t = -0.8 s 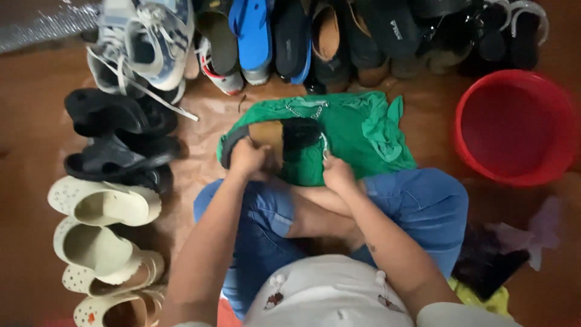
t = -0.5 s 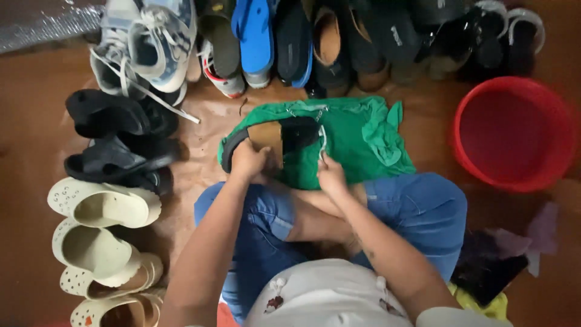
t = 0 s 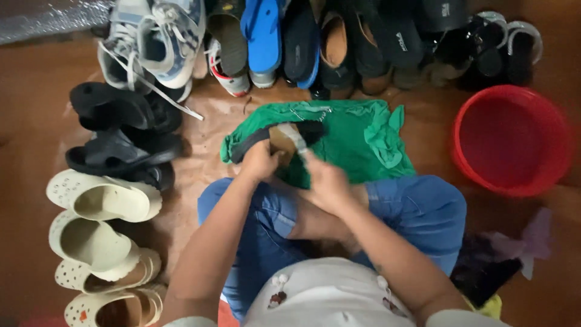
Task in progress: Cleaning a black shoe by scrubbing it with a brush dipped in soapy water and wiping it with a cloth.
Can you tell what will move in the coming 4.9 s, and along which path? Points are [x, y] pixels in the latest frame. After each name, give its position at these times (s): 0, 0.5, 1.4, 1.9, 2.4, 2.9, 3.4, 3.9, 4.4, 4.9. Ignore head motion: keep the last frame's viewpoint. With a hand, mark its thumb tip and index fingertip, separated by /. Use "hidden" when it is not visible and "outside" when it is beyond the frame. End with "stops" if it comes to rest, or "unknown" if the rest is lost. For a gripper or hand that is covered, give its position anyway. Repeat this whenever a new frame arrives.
white toothbrush: [300, 145] [306, 139] [293, 143] [289, 147] [282, 155] [294, 149] [293, 150] [291, 150] [274, 162] [283, 158]
left hand: [283, 156]/[279, 154] [282, 157]/[279, 154] [260, 99]/[268, 120] [245, 101]/[271, 122] [237, 104]/[280, 121] [243, 111]/[268, 121] [239, 104]/[244, 124] [235, 112]/[256, 123] [238, 102]/[243, 129] [245, 111]/[252, 128]
right hand: [316, 169]/[307, 154] [318, 164]/[310, 153] [309, 167]/[303, 153] [308, 169]/[301, 151] [301, 173]/[292, 157] [309, 171]/[301, 155] [308, 176]/[299, 160] [304, 173]/[295, 159] [293, 175]/[285, 166] [302, 177]/[294, 160]

